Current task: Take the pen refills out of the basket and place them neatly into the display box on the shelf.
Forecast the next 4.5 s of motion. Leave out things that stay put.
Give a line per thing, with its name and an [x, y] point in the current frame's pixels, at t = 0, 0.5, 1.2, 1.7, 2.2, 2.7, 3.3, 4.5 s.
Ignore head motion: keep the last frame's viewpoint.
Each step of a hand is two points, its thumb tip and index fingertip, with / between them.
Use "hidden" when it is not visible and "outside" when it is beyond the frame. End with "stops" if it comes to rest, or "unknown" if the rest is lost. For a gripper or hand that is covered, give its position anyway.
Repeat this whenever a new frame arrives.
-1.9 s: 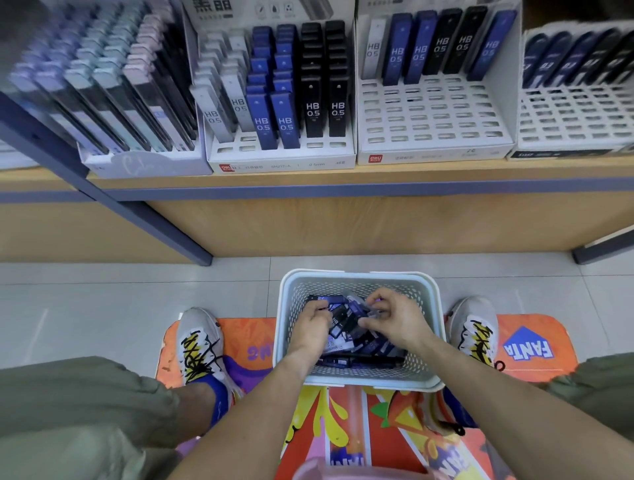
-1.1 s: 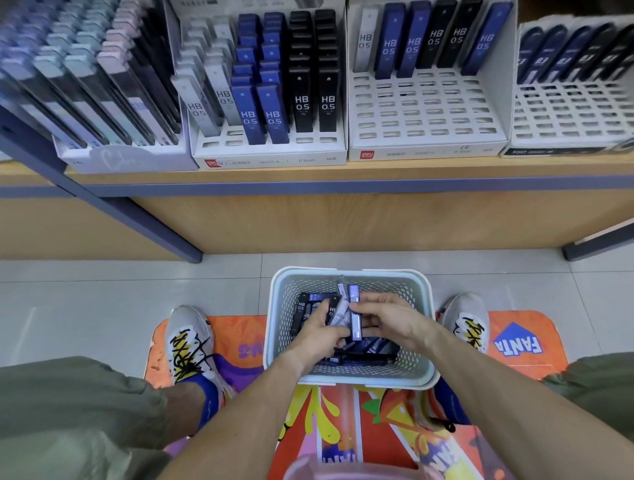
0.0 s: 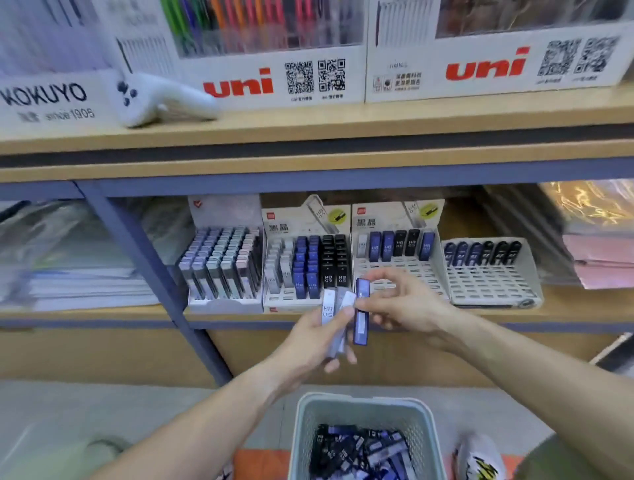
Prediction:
blue lead refill case: [362, 312] [362, 279] [404, 243] [388, 239] [376, 244] [374, 246] hidden [363, 249]
grey lead refill case: [344, 315] [346, 295] [360, 272] [369, 280] [373, 283] [362, 284] [333, 288] hidden
grey lead refill case: [328, 309] [331, 294] [344, 274] [356, 285] [354, 289] [344, 292] [310, 302] [252, 316]
grey lead refill case: hidden hidden hidden hidden hidden [352, 278] [319, 286] [265, 311]
left hand: [353, 309]/[360, 317] [359, 293]/[360, 293] [374, 275]/[367, 285] [366, 281]/[374, 279] [368, 283]/[372, 281] [358, 285]/[362, 281] [328, 291]/[343, 293] [264, 304]/[279, 301]
right hand: [357, 305]/[360, 284] [355, 275]/[346, 253] [410, 238]/[417, 223] [396, 241]/[396, 230] [385, 242]/[380, 231] [383, 247]/[376, 232] [336, 269]/[339, 257] [284, 270]/[282, 265]

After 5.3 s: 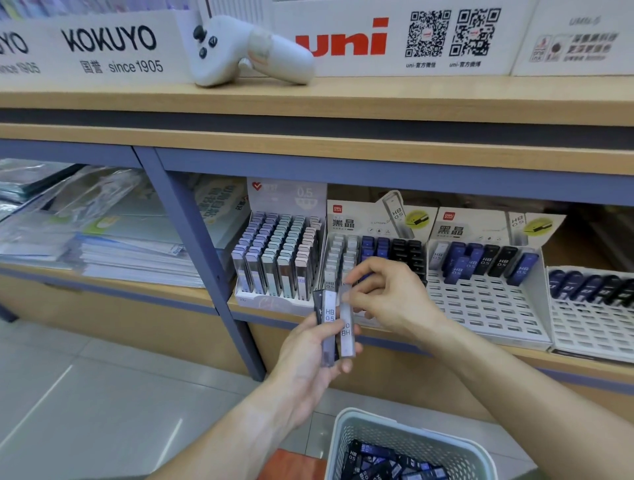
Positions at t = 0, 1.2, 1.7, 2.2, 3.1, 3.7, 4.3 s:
grey lead refill case: [346, 322] [348, 287] [328, 289] stops
grey lead refill case: [329, 327] [307, 315] [307, 319] [308, 317] [339, 308] [344, 291] [346, 292]
black lead refill case: [318, 307] hidden [298, 317] [299, 316] [324, 311] [308, 309] [329, 299]
left hand: [344, 322]/[350, 314] [304, 308]/[324, 308] [315, 308]/[321, 310] [306, 313]/[318, 312] [331, 308]/[348, 310] [314, 303]/[320, 295] [333, 308]/[323, 293]
right hand: [345, 295]/[348, 283] [348, 281]/[343, 255] [331, 280]/[330, 269] [333, 277]/[331, 270] [342, 291]/[347, 273] [345, 287]/[348, 278] [348, 275]/[346, 261]

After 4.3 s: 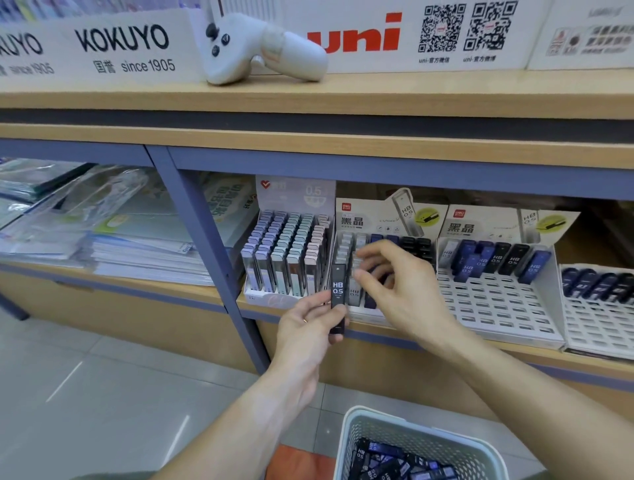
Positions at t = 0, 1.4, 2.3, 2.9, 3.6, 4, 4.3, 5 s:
black lead refill case: [338, 297] [417, 296] [407, 297] stops
black lead refill case: hidden hidden hidden hidden hidden hidden [421, 461] [444, 310]
left hand: [344, 306]/[333, 291] [404, 341]/[402, 320] [405, 366]/[408, 348] outside/[373, 463] outside/[382, 461] [399, 477]/[396, 473] [407, 462]/[407, 464] [439, 321]/[421, 330]
right hand: [359, 273]/[356, 259] [434, 291]/[437, 281] [425, 377]/[420, 357] outside/[411, 461] outside/[401, 474] outside [430, 471]/[417, 464] [456, 294]/[452, 305]

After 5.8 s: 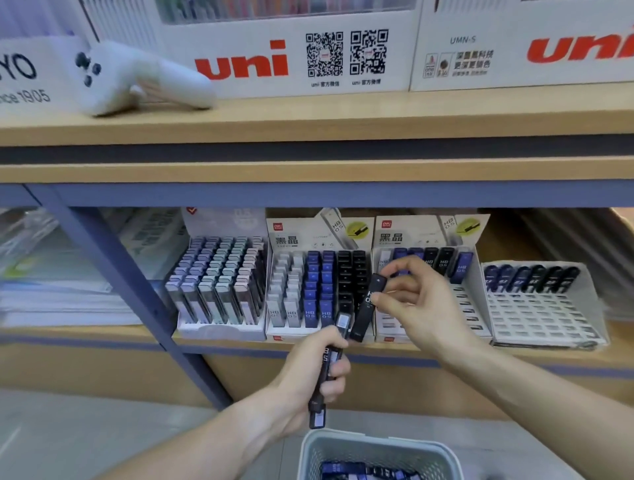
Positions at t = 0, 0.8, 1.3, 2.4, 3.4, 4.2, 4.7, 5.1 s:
black lead refill case: [341, 329] [347, 343] [373, 344] [445, 268] [431, 267] stops
black lead refill case: [323, 376] [328, 355] [336, 360] [354, 336] [399, 317] [419, 296] [451, 265] [446, 267]
black lead refill case: [317, 411] [318, 418] [320, 428] [365, 377] [369, 342] [373, 351] [386, 337] [389, 325]
left hand: [349, 342]/[346, 352] [353, 338]/[356, 347] [374, 355]/[372, 347] [360, 313]/[376, 312] [407, 300]/[403, 298] [418, 318]/[413, 307] [398, 298]/[416, 291] [393, 299]/[422, 287]
right hand: [374, 295]/[382, 276] [366, 310]/[360, 301] [368, 328]/[376, 325] [455, 262]/[471, 248] [448, 266]/[434, 253] [431, 280]/[436, 262] [471, 269]/[468, 260] [466, 267]/[455, 251]

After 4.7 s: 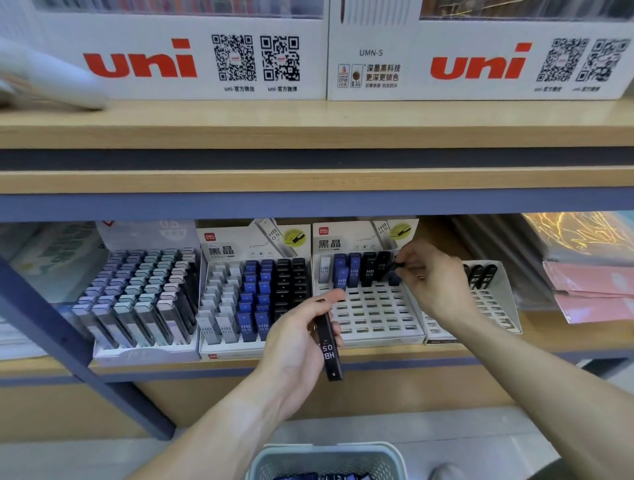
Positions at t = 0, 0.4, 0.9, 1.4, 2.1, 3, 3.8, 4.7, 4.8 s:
black lead refill case: [328, 344] [330, 332] [337, 296] [371, 276] stops
left hand: [331, 306]/[349, 297] [326, 308]/[353, 294] [327, 314]/[323, 295] [347, 318]/[341, 296] [338, 349]/[360, 313] outside/[311, 470] outside outside outside
right hand: [403, 272]/[400, 263] [399, 270]/[389, 255] [355, 301]/[358, 290] [384, 266]/[396, 253] [384, 275]/[372, 261] outside outside outside outside

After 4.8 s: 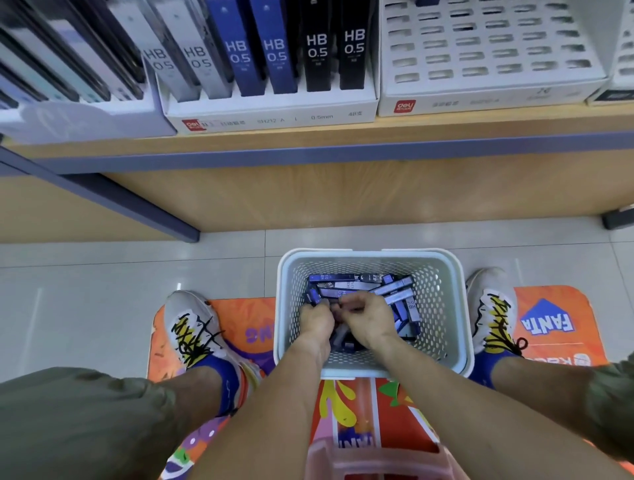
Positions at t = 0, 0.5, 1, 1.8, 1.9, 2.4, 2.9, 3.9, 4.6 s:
blue lead refill case: hidden hidden hidden [379, 262] [395, 251] outside outside outside hidden
grey lead refill case: hidden hidden hidden [359, 303] [366, 306] [462, 63] outside [484, 10] outside
blue and black refill cases: hidden hidden hidden [323, 293] [330, 291] [367, 31] [352, 13] [393, 56] [369, 54]
left hand: [323, 304]/[328, 306] [323, 303]/[329, 304] [325, 307]/[326, 309] [361, 278]/[354, 296] [386, 284]/[367, 287] outside/[480, 68] outside/[445, 23] [512, 15]/[488, 57] outside/[469, 15]
right hand: [341, 310]/[341, 301] [356, 308]/[341, 288] [347, 306]/[345, 299] [360, 270]/[369, 282] [373, 256]/[388, 273] unknown

